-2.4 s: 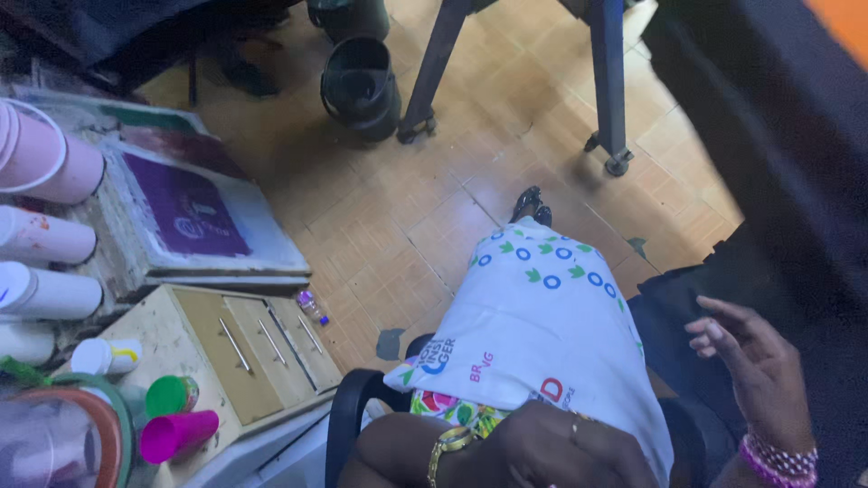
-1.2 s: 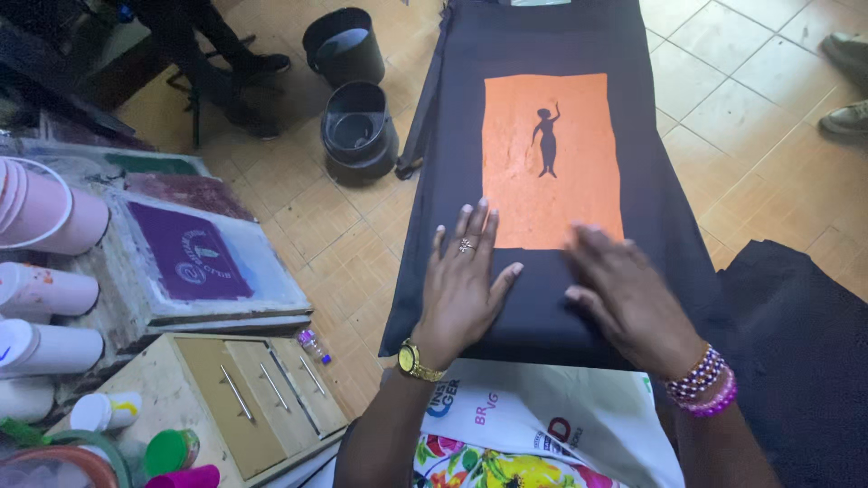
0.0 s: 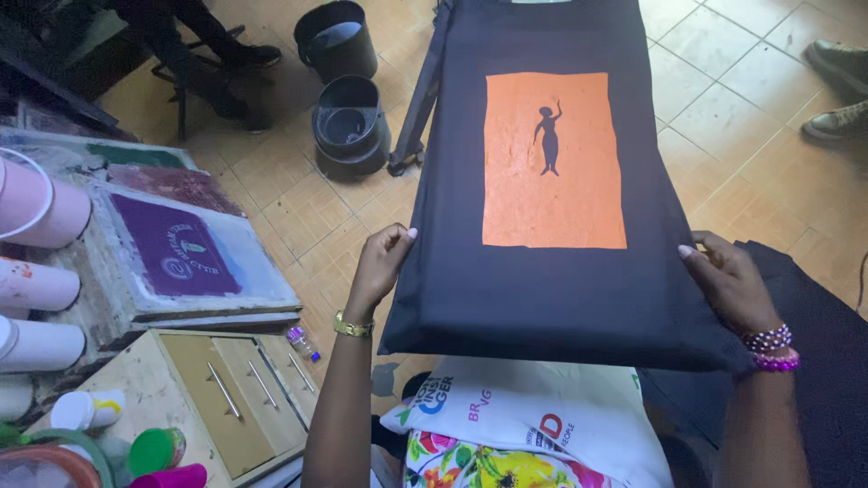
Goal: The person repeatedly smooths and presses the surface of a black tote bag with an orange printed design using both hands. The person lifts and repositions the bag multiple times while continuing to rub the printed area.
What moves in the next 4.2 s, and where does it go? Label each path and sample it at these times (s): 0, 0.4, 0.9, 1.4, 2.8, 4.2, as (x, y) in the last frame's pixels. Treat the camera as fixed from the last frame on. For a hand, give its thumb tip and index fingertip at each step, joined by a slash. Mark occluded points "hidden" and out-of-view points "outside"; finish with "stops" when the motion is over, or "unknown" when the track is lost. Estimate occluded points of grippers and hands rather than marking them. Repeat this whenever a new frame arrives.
black tote bag with orange print: (549, 183) (548, 181) (544, 181) (543, 175) (551, 186) (582, 189)
left hand: (412, 228)/(401, 250) (376, 221)/(377, 245) (373, 221)/(374, 246) (416, 255)/(425, 219) (519, 269)/(509, 222) (548, 285)/(540, 243)
right hand: (682, 249)/(671, 247) (729, 243)/(723, 223) (722, 244)/(719, 224) (666, 282)/(660, 243) (538, 285)/(564, 235) (580, 267)/(586, 255)

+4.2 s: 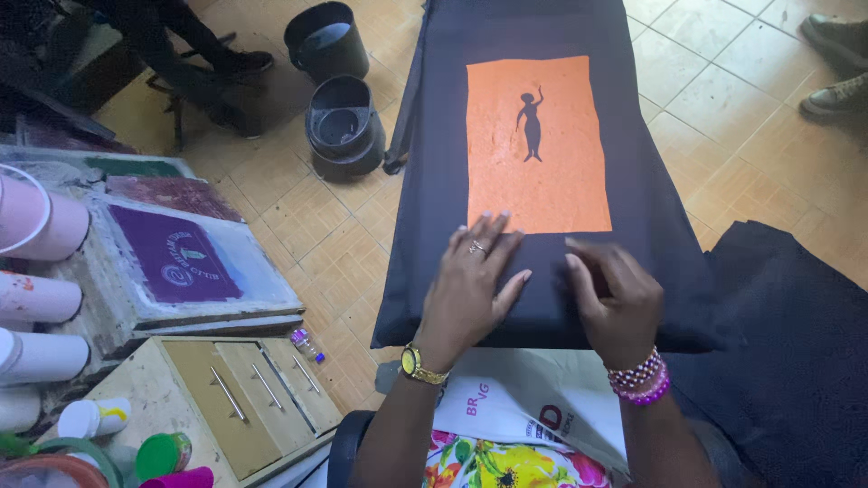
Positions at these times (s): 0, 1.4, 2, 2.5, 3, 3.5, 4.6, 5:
black tote bag with orange print: (536, 169) (420, 175) (187, 51) (187, 51) (187, 51) hidden hidden hidden
black tote bag with orange print: hidden hidden outside outside outside (570, 170) (555, 164) (559, 166)
rotating screen printing press: hidden hidden (517, 4) (517, 4) (517, 4) outside outside outside
left hand: (530, 273)/(521, 232) (404, 262)/(412, 230) (362, 314)/(343, 277) (514, 352)/(529, 332) (572, 363)/(598, 353) (519, 316)/(507, 276) (533, 280)/(540, 236) (535, 277)/(532, 233)
right hand: (562, 254)/(567, 242) (523, 380)/(498, 344) (579, 388)/(562, 369) (610, 399)/(596, 380) (649, 408)/(633, 389) (624, 399)/(599, 383) (550, 278)/(548, 230) (556, 283)/(557, 235)

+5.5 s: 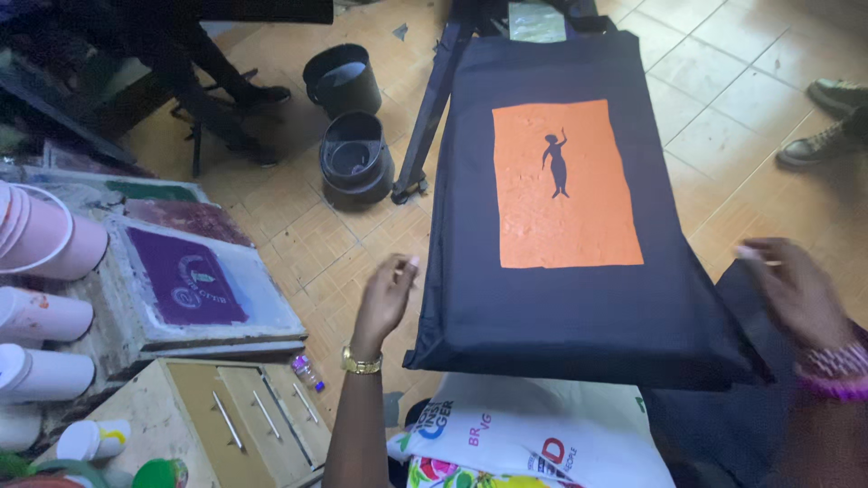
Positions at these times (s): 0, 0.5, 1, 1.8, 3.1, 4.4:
left hand: (417, 257)/(419, 267) (433, 234)/(425, 254) (438, 234)/(429, 256) (409, 222)/(406, 245) (415, 228)/(415, 245) (558, 287)/(553, 230)
right hand: (735, 254)/(729, 250) (664, 251)/(644, 235) (673, 234)/(671, 238) (750, 208)/(752, 217) (742, 214)/(746, 219) (582, 280)/(559, 233)

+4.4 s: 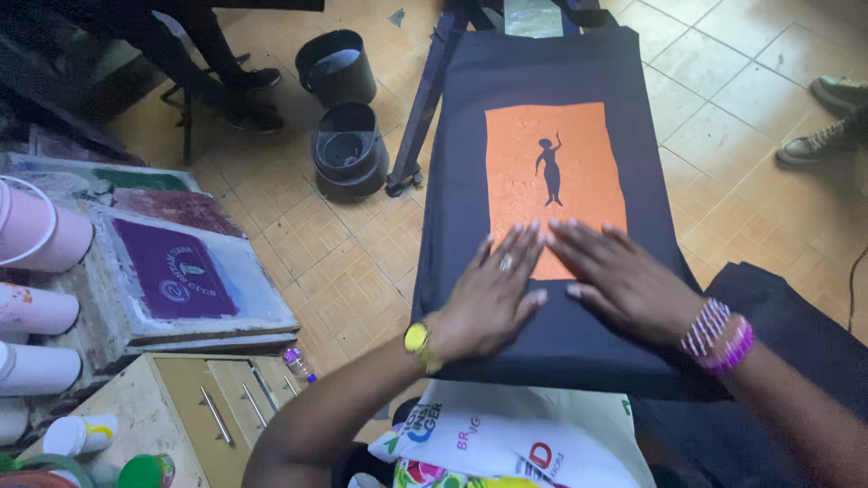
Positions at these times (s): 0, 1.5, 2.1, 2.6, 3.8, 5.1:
black tote bag with orange print: (555, 210) (540, 226) (535, 224) (532, 236) (514, 227) (314, 198)
left hand: (543, 298)/(540, 239) (510, 322)/(512, 269) (506, 390)/(495, 339) (513, 381)/(510, 333) (514, 273)/(518, 220) (499, 434)/(512, 432)
right hand: (567, 292)/(546, 242) (589, 310)/(586, 253) (582, 418)/(602, 358) (575, 415)/(576, 358) (522, 237)/(522, 192) (576, 445)/(555, 433)

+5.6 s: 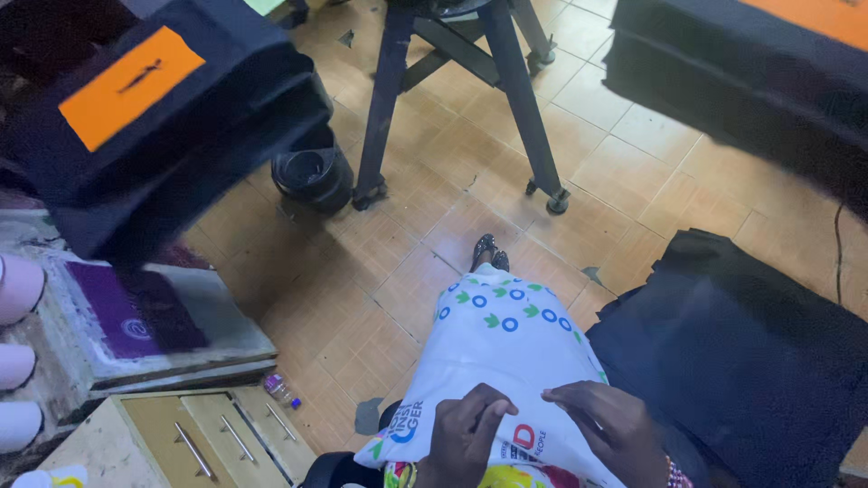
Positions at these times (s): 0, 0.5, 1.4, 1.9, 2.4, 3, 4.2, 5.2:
black tote bag with orange print: (759, 68) (759, 68) (487, 193) (485, 195) (489, 197) stops
left hand: (500, 399)/(512, 410) (511, 379)/(515, 387) (460, 276)/(439, 226) (455, 283)/(443, 232) (484, 253)/(482, 200) (480, 231)/(481, 183) (340, 261)/(345, 277) (366, 269)/(373, 281)
right hand: (559, 408)/(548, 397) (582, 402)/(569, 391) (514, 269)/(522, 220) (526, 278)/(536, 227) (494, 249)/(483, 204) (488, 226)/(479, 180) (655, 217)/(651, 210) (630, 231)/(627, 228)

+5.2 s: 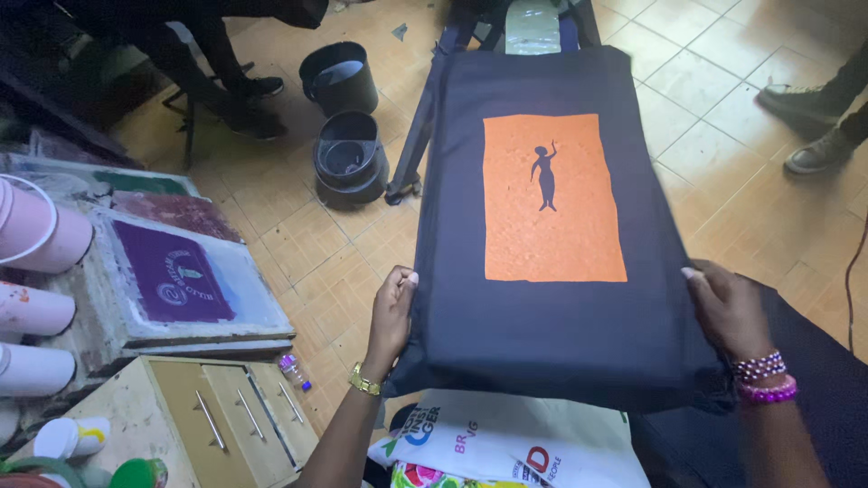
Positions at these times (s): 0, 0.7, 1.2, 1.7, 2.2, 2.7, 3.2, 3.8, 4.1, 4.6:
black tote bag with orange print: (551, 220) (557, 216) (554, 216) (555, 221) (540, 224) (534, 222) (535, 226) (513, 231) (506, 229) (413, 212)
rotating screen printing press: (530, 22) (530, 22) (530, 22) (530, 22) (530, 22) (530, 22) (530, 22) (499, 18) (498, 17) (458, 13)
left hand: (414, 273)/(419, 286) (403, 307)/(399, 296) (403, 302)/(399, 293) (377, 299)/(375, 290) (523, 302)/(529, 250) (527, 348)/(539, 292) (524, 293)/(520, 232) (508, 345)/(507, 294) (506, 361)/(492, 317) (450, 315)/(430, 266)
right hand: (690, 271)/(685, 267) (644, 134)/(636, 113) (633, 136)/(636, 116) (631, 171)/(643, 164) (542, 285)/(544, 233) (540, 315)/(532, 260) (542, 269)/(539, 218) (526, 423)/(507, 354) (600, 198)/(603, 179) (547, 150)/(524, 122)

